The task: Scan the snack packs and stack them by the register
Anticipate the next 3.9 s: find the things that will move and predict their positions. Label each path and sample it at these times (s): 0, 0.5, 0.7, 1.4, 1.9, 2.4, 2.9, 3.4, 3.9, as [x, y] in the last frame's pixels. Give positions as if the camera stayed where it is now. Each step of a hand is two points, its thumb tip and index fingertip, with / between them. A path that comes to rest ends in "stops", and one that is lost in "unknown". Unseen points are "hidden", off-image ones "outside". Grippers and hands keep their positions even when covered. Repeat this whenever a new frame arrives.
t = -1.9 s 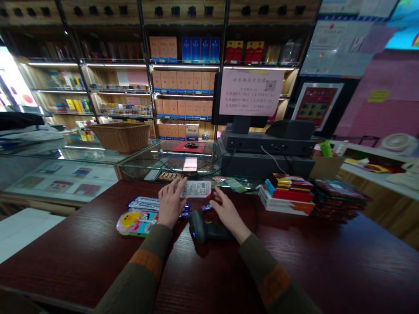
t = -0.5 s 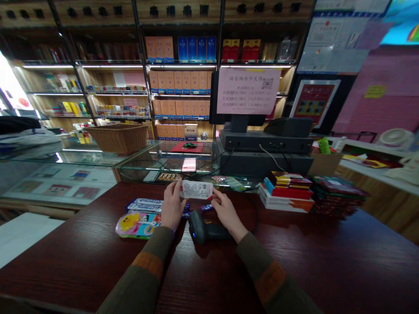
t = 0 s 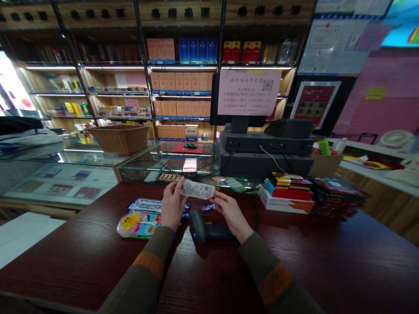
green panda snack pack: [197, 189] [198, 189] [199, 188] [209, 184] [233, 194] [266, 204] [305, 222] [325, 235] [332, 243]
left hand: [185, 195]/[182, 178] [185, 194]/[183, 178] [186, 193]/[183, 177] [191, 189]/[187, 181] [213, 202]/[203, 187] [243, 210]/[233, 189] [275, 225]/[263, 201] [294, 236]/[283, 211] [299, 242]/[293, 218]
right hand: [214, 199]/[209, 191] [214, 200]/[210, 192] [215, 199]/[212, 191] [232, 191]/[226, 186] [253, 201]/[252, 188] [287, 211]/[283, 195] [328, 223]/[317, 209] [347, 233]/[338, 222] unknown

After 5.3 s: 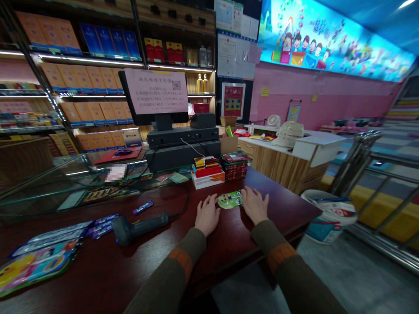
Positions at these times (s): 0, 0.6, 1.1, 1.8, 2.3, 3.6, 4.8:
pink and blue duck snack pack: [35, 266] [35, 266] [35, 266] [35, 266] [35, 266] [89, 222] [120, 207]
left hand: [217, 211]/[218, 196] [205, 205]/[206, 190] [182, 198]/[185, 185] [123, 199]/[127, 188] [80, 217]/[85, 207] [109, 203]/[112, 207] [119, 189]/[124, 184]
right hand: [243, 192]/[245, 188] [234, 190]/[235, 184] [207, 189]/[207, 184] [161, 195]/[162, 190] [135, 200]/[137, 196] [150, 196]/[150, 193] [133, 198]/[131, 201]

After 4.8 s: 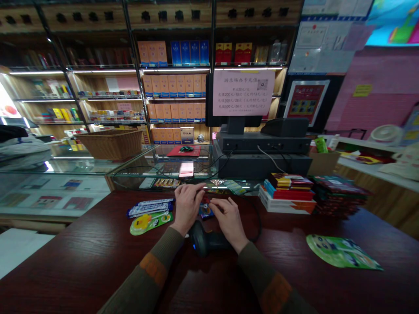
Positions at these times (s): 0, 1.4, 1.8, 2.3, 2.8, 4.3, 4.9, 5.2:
pink and blue duck snack pack: [200, 209] [212, 200] [208, 197] [210, 198] [207, 199] [180, 193] stops
black handheld barcode scanner: [208, 240] [208, 240] [208, 240] [208, 240] [208, 240] [211, 234] [213, 224] [211, 226]
left hand: [201, 191]/[203, 186] [193, 200]/[200, 194] [194, 197]/[191, 183] [201, 207]/[197, 184] [200, 210]/[201, 187] [171, 201]/[172, 184] stops
right hand: [211, 204]/[207, 206] [231, 196]/[228, 195] [225, 198]/[223, 199] [226, 198]/[225, 198] [224, 199]/[222, 198] [221, 245]/[212, 225] [224, 236]/[216, 217] [223, 238]/[215, 220]

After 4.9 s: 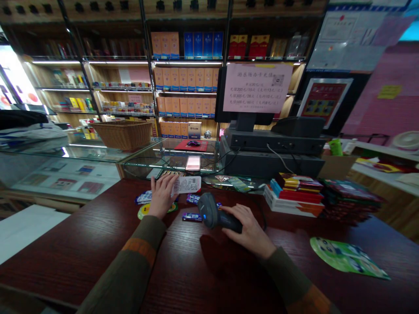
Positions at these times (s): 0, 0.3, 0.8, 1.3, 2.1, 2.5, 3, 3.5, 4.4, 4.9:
pink and blue duck snack pack: [184, 185] [184, 184] [184, 185] [187, 184] [205, 190] [208, 189] [206, 187] [218, 181] [270, 197] [322, 217]
black handheld barcode scanner: [217, 216] [214, 218] [211, 227] [207, 232] [212, 231] stops
left hand: [174, 191]/[177, 176] [175, 192]/[177, 176] [175, 192]/[177, 176] [179, 192]/[179, 176] [194, 196]/[199, 180] [196, 194]/[195, 175] [195, 193]/[195, 174] [203, 191]/[199, 175] [255, 217]/[245, 191] [303, 243]/[291, 206]
right hand: [227, 229]/[221, 210] [226, 231]/[219, 213] [221, 239]/[214, 216] [219, 245]/[211, 223] [222, 204]/[224, 187] [224, 202]/[223, 189] [221, 204]/[222, 189] [239, 193]/[235, 187] [300, 206]/[291, 197] [369, 231]/[341, 212]

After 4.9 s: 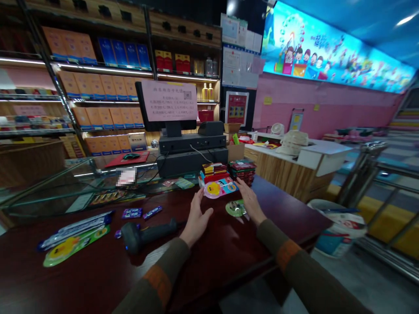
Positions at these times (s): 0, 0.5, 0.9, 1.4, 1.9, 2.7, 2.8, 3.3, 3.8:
pink and blue duck snack pack: [221, 188] [240, 196] [240, 205] stops
left hand: [210, 210]/[202, 188] [230, 219]/[226, 194] [233, 222]/[228, 198] [232, 222]/[227, 199] unknown
right hand: [241, 187]/[234, 181] [261, 195]/[250, 191] [262, 195]/[255, 191] [261, 196]/[256, 193] [261, 196]/[256, 192] [244, 193]/[241, 188] [238, 193]/[235, 188] [199, 195]/[197, 188] [155, 201]/[153, 196]

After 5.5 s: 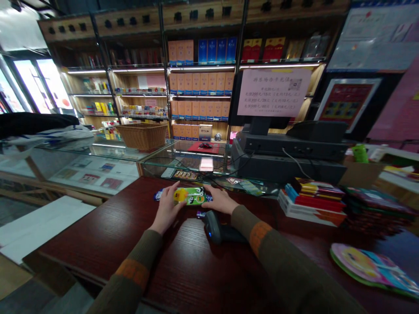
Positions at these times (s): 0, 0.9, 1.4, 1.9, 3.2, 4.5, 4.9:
green duck snack pack: [190, 196] [221, 195] [230, 194] [225, 193] [223, 195] [199, 188] [200, 189]
black handheld barcode scanner: [221, 231] [221, 231] [221, 231] [221, 231] [221, 231] [222, 230] [228, 218]
left hand: [183, 201]/[179, 182] [208, 198]/[211, 178] [214, 193]/[213, 181] [213, 191]/[206, 180] [212, 200]/[215, 180] [189, 195]/[194, 179] [189, 195]/[195, 180]
right hand: [203, 206]/[202, 185] [234, 207]/[234, 192] [252, 193]/[241, 203] [241, 204]/[251, 181] [237, 204]/[235, 184] [229, 244]/[225, 221] [234, 230]/[231, 213]

